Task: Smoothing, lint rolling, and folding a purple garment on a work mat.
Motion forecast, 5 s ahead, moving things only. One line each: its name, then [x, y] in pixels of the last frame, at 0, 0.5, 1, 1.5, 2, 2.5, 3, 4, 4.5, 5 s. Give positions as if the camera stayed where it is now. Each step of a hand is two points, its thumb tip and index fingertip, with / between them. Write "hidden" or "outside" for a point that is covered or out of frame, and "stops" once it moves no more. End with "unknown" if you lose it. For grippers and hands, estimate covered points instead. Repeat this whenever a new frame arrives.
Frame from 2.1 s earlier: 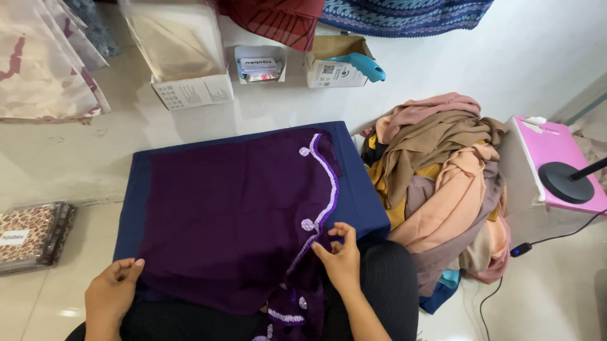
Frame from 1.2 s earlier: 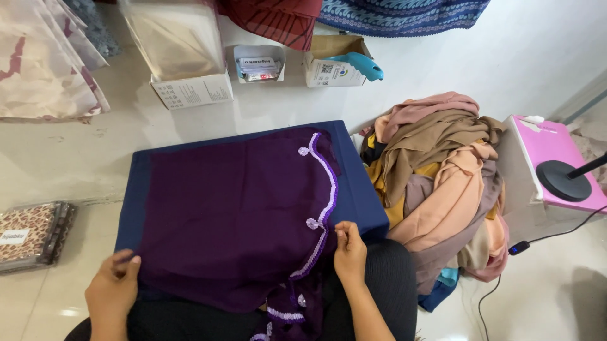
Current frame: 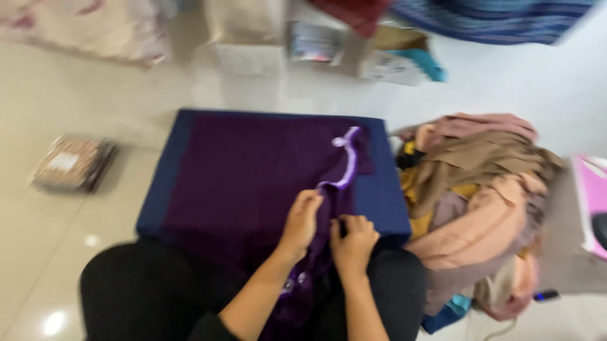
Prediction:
purple garment with lilac embroidered trim: [266, 194] [289, 184] [273, 190] [269, 196] [265, 193] [264, 190] [267, 188] [275, 191] stops
left hand: [318, 199]/[322, 200] [336, 196]/[337, 195] [327, 205]/[332, 204] [331, 209]/[337, 214] [338, 213]/[341, 222] [341, 214]/[346, 222] [347, 224]/[355, 217] [351, 223]/[350, 186] [369, 228]/[358, 185] [352, 207]/[347, 180]
right hand: [332, 223]/[339, 221] [397, 221]/[400, 219] [370, 199]/[381, 194] [387, 151]/[390, 152] [364, 132]/[367, 135] [349, 138]/[353, 143] [391, 161]/[390, 157] [395, 242]/[393, 244] [396, 246]/[394, 238] [382, 243]/[384, 242]

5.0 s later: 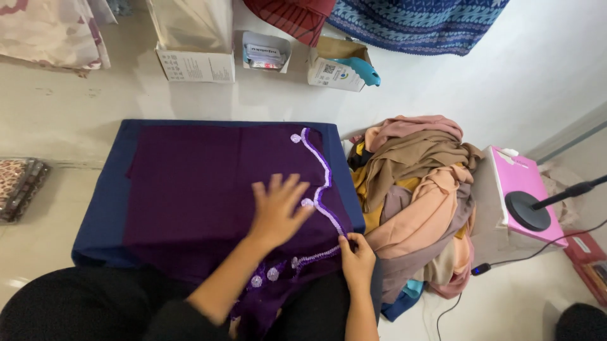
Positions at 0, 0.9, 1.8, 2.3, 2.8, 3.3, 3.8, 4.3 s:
teal-handled lint roller: [358, 68] [358, 68] [358, 68] [349, 52] [197, 164] [274, 152] [293, 145] [215, 178]
left hand: [311, 207]/[305, 183] [139, 253]/[125, 244] [127, 207]/[121, 195] [153, 180]/[146, 166] [152, 170]/[153, 159] [158, 179]/[151, 161] [154, 173]/[144, 156] [158, 192]/[154, 172]
right hand: [342, 239]/[345, 238] [351, 239]/[356, 226] [379, 113]/[390, 104] [372, 64]/[379, 57] [221, 161]/[207, 155] [302, 153]/[282, 141] [330, 154]/[307, 134] [236, 173]/[222, 164]

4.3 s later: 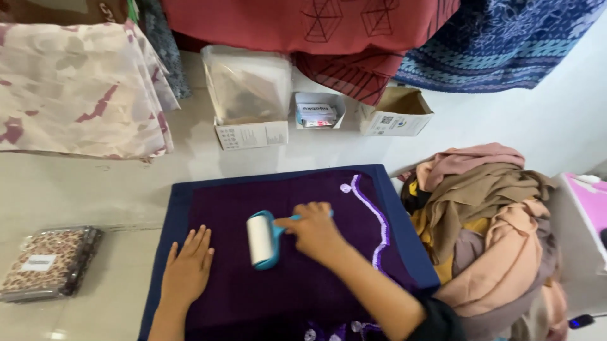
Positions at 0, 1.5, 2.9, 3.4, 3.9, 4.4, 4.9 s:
teal-handled lint roller: [270, 237] [384, 250] [418, 263] [420, 112] [402, 102] [419, 112] [425, 118]
left hand: [212, 252]/[206, 231] [207, 271]/[201, 250] [204, 268]/[199, 248] [204, 270]/[199, 249] [207, 274]/[202, 254] [200, 268]/[197, 250] [167, 294]/[165, 324]
right hand: [292, 230]/[276, 222] [411, 245]/[392, 234] [451, 265]/[432, 250] [455, 150]/[454, 124] [435, 113]/[442, 105] [437, 129]/[447, 111] [422, 273]/[425, 285]

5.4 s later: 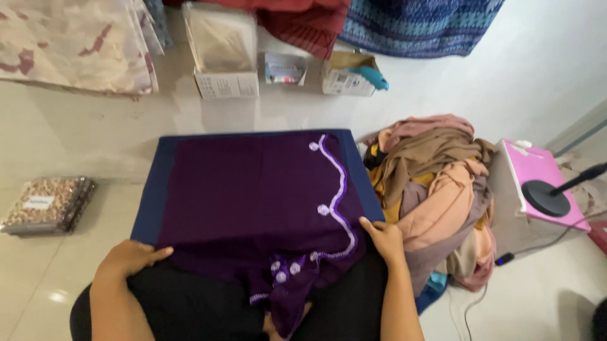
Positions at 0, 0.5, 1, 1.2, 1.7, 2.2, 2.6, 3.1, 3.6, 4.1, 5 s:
purple garment with lilac embroidered trim: [258, 207] [264, 209] [269, 207] [269, 206] [262, 185] [258, 192] [263, 199] [259, 189] [264, 181] stops
left hand: [170, 250]/[150, 269] [173, 253]/[167, 256] [162, 223]/[166, 228] [153, 190]/[159, 195] [151, 101]/[147, 107] [177, 131]/[171, 135] [181, 136]/[168, 141] [169, 222]/[156, 244] [164, 230]/[166, 232] [168, 232]/[169, 236] [168, 234]/[165, 228]
right hand: [363, 220]/[373, 240] [349, 246]/[359, 245] [366, 230]/[368, 215] [373, 215]/[386, 189] [362, 121]/[367, 109] [336, 133]/[335, 128] [343, 135]/[346, 129] [371, 229]/[368, 241] [374, 225]/[373, 226] [349, 227]/[365, 213] [353, 229]/[349, 220]

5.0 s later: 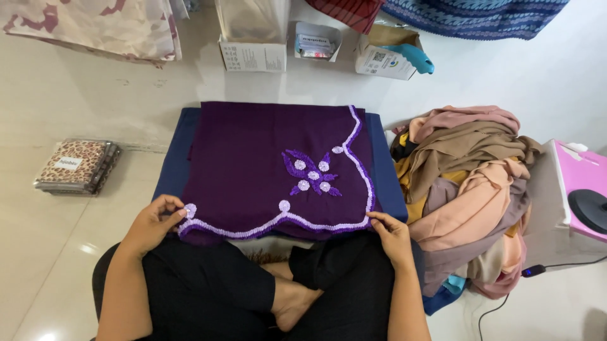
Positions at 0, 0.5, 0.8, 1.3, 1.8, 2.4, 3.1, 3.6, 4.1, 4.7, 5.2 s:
teal-handled lint roller: [410, 55] [410, 55] [410, 55] [410, 55] [410, 55] [396, 48] [230, 192] [317, 180] [312, 151] [316, 144] [298, 131]
left hand: [184, 212]/[182, 206] [190, 221]/[191, 208] [192, 225]/[191, 212] [174, 227]/[194, 220] [174, 222]/[188, 211] [207, 176]/[206, 161] [203, 180]/[200, 167] [202, 184]/[198, 169] [201, 165]/[194, 153] [211, 159]/[209, 148] [213, 144]/[210, 134]
right hand: [372, 224]/[368, 215] [364, 224]/[374, 217] [372, 223]/[378, 216] [394, 249]/[370, 222] [386, 231]/[373, 216] [399, 55]/[421, 34] [262, 186]/[245, 176] [352, 178]/[329, 172] [354, 149]/[329, 142] [350, 139]/[326, 136] [332, 130]/[312, 123]

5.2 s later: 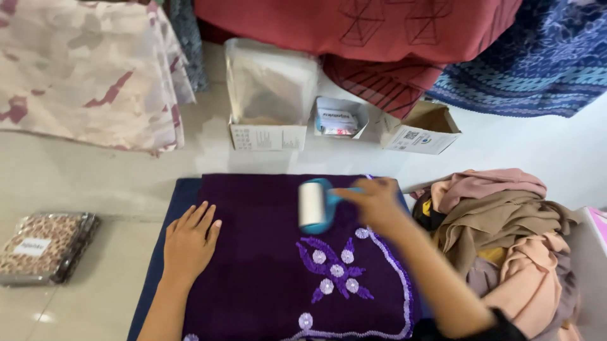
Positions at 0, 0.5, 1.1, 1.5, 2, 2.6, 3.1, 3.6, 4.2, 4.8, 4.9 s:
purple garment with lilac embroidered trim: [296, 258] [296, 258] [296, 258] [296, 258] [296, 258] [296, 258] [305, 244] [302, 222] [310, 227] [313, 283] [314, 270]
teal-handled lint roller: [320, 204] [334, 197] [405, 199] [469, 105] [462, 128] stops
left hand: [219, 222]/[214, 207] [228, 224]/[222, 203] [201, 220]/[197, 199] [146, 228]/[155, 216] [157, 263]/[162, 255] [183, 323]/[206, 312] [203, 318]/[216, 306] [191, 258]/[193, 269] [216, 267]/[207, 252] [204, 270]/[205, 253] [217, 256]/[212, 236]
right hand: [358, 201]/[335, 194] [374, 206]/[345, 186] [448, 207]/[429, 187] [493, 135]/[493, 113] [516, 199]/[515, 177] [425, 300]/[404, 299] [415, 310]/[393, 303] [413, 250]/[415, 244] [412, 255]/[414, 254] [429, 258]/[425, 253] [416, 247]/[415, 240]

